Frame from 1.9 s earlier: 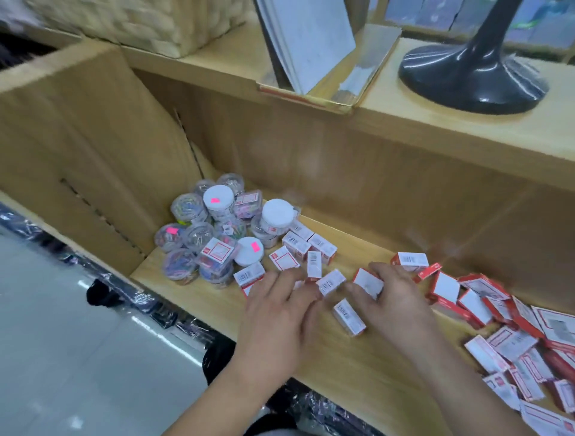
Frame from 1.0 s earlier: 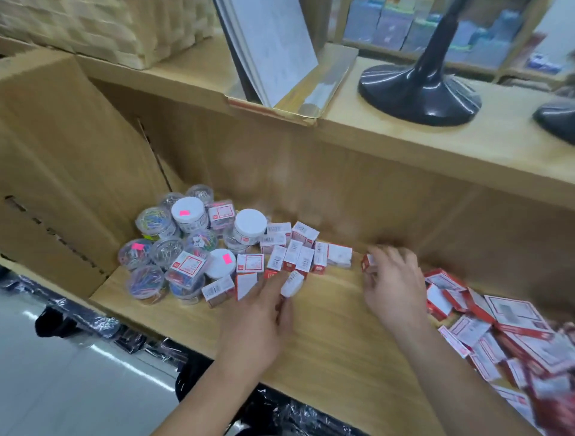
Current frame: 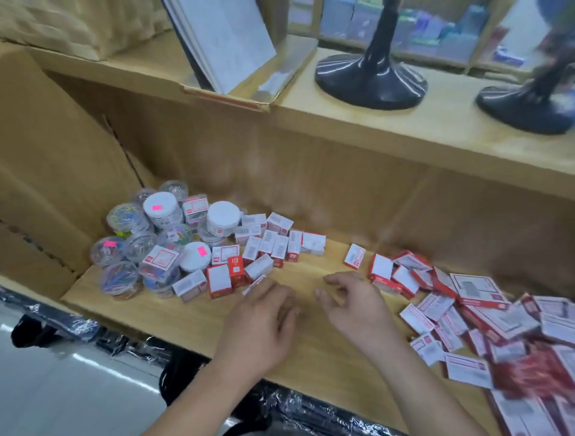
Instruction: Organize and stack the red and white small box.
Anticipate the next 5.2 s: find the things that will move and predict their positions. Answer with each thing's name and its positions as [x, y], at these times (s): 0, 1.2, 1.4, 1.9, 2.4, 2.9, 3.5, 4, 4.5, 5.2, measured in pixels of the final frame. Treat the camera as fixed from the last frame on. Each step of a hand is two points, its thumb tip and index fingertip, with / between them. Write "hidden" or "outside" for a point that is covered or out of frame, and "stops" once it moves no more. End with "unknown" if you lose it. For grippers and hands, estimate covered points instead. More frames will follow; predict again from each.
small red and white box: hidden [376, 298] [363, 287] [351, 284] [291, 276] [211, 269] [236, 238] [230, 245] stops
small red and white box: hidden [401, 281] [403, 290] [390, 288] [321, 276] [260, 247] [281, 222] stops
clear jar with white lid: [223, 218] [223, 218] [223, 218] [223, 218] [223, 218] [223, 218] [223, 218] [223, 218] [232, 206] [231, 205]
clear square clip case: [160, 261] [160, 261] [160, 261] [160, 261] [160, 261] [160, 261] [160, 261] [159, 258] [178, 255] [182, 236]
left hand: [293, 311]/[293, 299] [386, 303]/[386, 284] [365, 294]/[375, 276] [362, 296]/[349, 266] [297, 294]/[296, 261] [208, 278]/[204, 263] [227, 247]/[223, 240] [197, 260]/[198, 249] [162, 263]/[152, 249] [174, 251]/[172, 238]
right hand: [315, 290]/[320, 280] [395, 299]/[411, 285] [394, 301]/[410, 285] [407, 289]/[395, 271] [320, 284]/[321, 254] [254, 249]/[261, 230] [305, 220]/[295, 216] [239, 241]/[231, 240] [216, 216]/[225, 194] [233, 224]/[235, 208]

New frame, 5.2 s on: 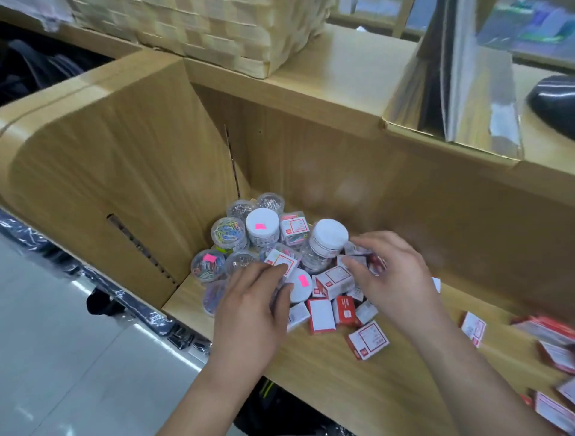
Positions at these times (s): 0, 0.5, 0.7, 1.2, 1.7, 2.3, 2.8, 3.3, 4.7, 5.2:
small red and white box: [334, 280] [334, 280] [334, 280] [367, 283] [362, 275] stops
left hand: [285, 286]/[283, 270] [359, 336]/[351, 301] [368, 345]/[357, 301] [359, 347]/[371, 302] [321, 345]/[328, 331] [379, 370]/[388, 350] [482, 418]/[472, 372] [518, 429]/[534, 375] outside outside
right hand: [348, 262]/[351, 243] [403, 344]/[403, 324] [393, 346]/[394, 316] [371, 344]/[388, 287] [356, 337]/[377, 275] [400, 346]/[401, 325] outside outside outside outside

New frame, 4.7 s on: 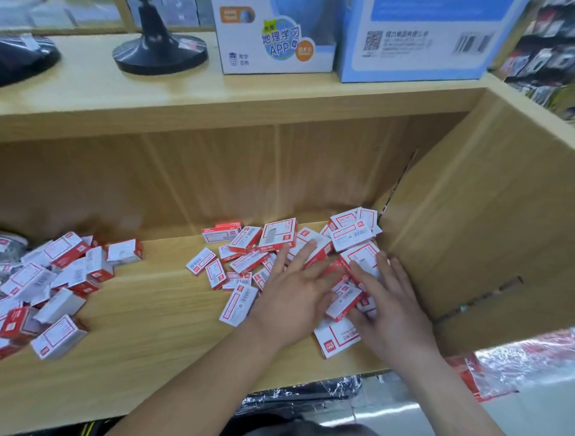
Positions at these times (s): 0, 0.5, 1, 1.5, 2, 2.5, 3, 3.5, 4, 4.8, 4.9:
red and white staple box: hidden hidden hidden hidden hidden hidden hidden [334, 264] [343, 273] [363, 251] [365, 249]
flat red and white box: hidden hidden hidden hidden hidden hidden hidden [347, 289] [332, 329] stops
large red and white box: [364, 261] [358, 267] [317, 274] [285, 277] [262, 266] [252, 253] [247, 251] [260, 267] stops
left hand: [330, 297]/[338, 273] [337, 325]/[336, 283] [279, 314]/[284, 284] [311, 348]/[311, 285] [288, 342]/[283, 285] [272, 304]/[274, 283] [269, 302]/[272, 278] [329, 280]/[310, 263] [323, 277]/[323, 261] [328, 277]/[321, 239] [326, 270]/[317, 243]
right hand: [350, 306]/[352, 260] [353, 304]/[347, 273] [304, 325]/[304, 282] [318, 304]/[323, 272] [296, 323]/[288, 303] [312, 236]/[341, 224] [298, 273]/[306, 252] [350, 288]/[353, 266] [353, 284]/[350, 244] [380, 248]/[378, 239] [383, 247]/[382, 237]

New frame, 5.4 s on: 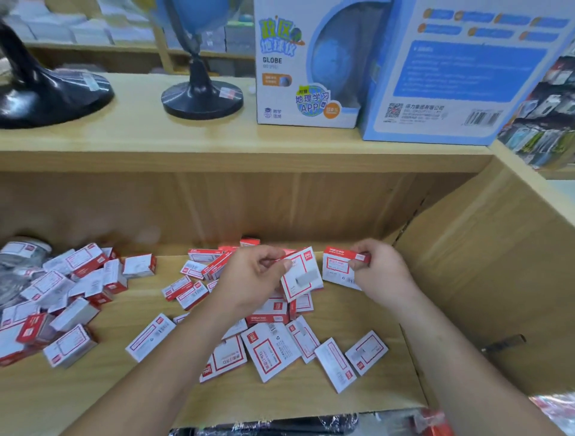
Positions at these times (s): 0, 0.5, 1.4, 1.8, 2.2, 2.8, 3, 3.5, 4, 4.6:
red and white staple box: [344, 267] [344, 259] [359, 257] [351, 248] [356, 246] [358, 245] [359, 247] [359, 247] [353, 246] [352, 246]
red and white staple box: [301, 273] [279, 270] [323, 252] [322, 247] [324, 245] [326, 267] [326, 267] [330, 264] [323, 244] [322, 244]
left hand: [289, 261]/[287, 257] [264, 259]/[266, 257] [312, 246]/[315, 242] [303, 244]/[301, 239] [308, 241]/[309, 238] [288, 260]/[293, 254] [302, 290]/[306, 281] [317, 278]/[310, 269] [307, 240]/[307, 239] [298, 243]/[296, 238]
right hand: [355, 259]/[352, 252] [355, 266]/[353, 245] [351, 282]/[353, 257] [352, 254]/[354, 254] [349, 258]/[354, 253] [359, 269]/[357, 247] [357, 291]/[358, 273] [351, 295]/[333, 266] [348, 258]/[348, 240] [357, 266]/[358, 240]

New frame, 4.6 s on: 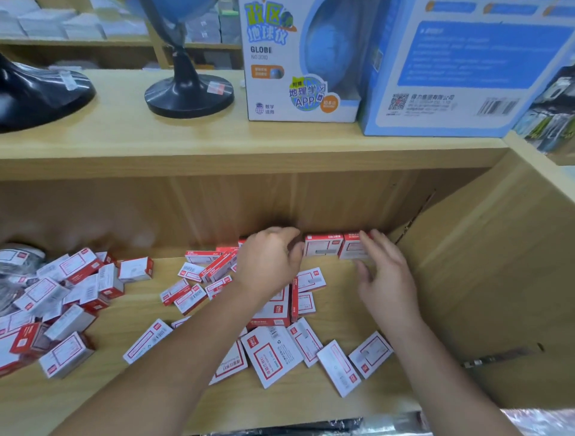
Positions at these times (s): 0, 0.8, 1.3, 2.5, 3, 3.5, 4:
red and white staple box: hidden [278, 267] [278, 267] [263, 274] [227, 265] [236, 280] [281, 259]
red and white staple box: hidden [276, 255] [276, 255] [276, 255] [231, 253] [234, 268] hidden
flat red and white box: [370, 354] [366, 356] [362, 331] hidden hidden hidden hidden
flat red and white box: [339, 368] [326, 331] [313, 331] hidden hidden hidden hidden
large red and white box: [274, 307] [274, 307] [274, 307] [261, 306] [229, 312] [234, 318] [234, 318]
left hand: [299, 244]/[297, 238] [318, 340]/[319, 326] [311, 351]/[307, 341] [250, 279]/[254, 255] [218, 275]/[220, 249] [237, 283]/[229, 258] [288, 275]/[268, 252]
right hand: [361, 266]/[362, 239] [364, 373]/[364, 347] [350, 345]/[361, 331] [276, 301]/[304, 263] [236, 303]/[262, 270] [264, 286]/[272, 270] [307, 268]/[298, 269]

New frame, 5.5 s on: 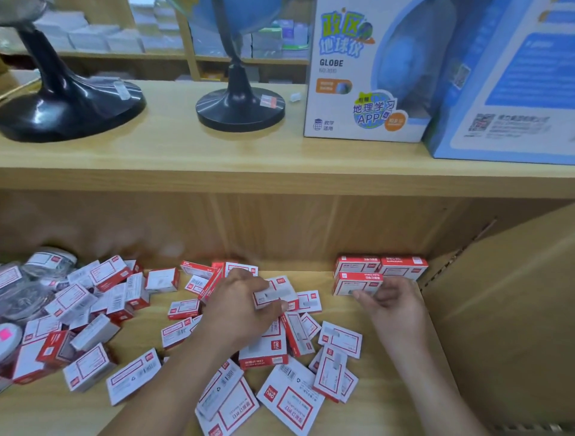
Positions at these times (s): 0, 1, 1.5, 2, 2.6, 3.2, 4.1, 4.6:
red and white staple box: [358, 284] [360, 269] [359, 271] stops
red and white staple box: [274, 293] [341, 293] [398, 289] [388, 288] [388, 278] [387, 278] [405, 280] [405, 280]
left hand: [286, 298]/[268, 278] [326, 295]/[329, 252] [378, 292]/[384, 276] [343, 275]/[344, 251] [346, 270]/[347, 255] [344, 267]/[346, 254] [342, 350]/[342, 313] [274, 336]/[271, 297]
right hand: [356, 292]/[377, 287] [352, 298]/[349, 288] [413, 308]/[417, 292] [397, 299]/[398, 272] [391, 288]/[399, 263] [382, 298]/[399, 260] [365, 349]/[369, 329] [316, 311]/[324, 293]

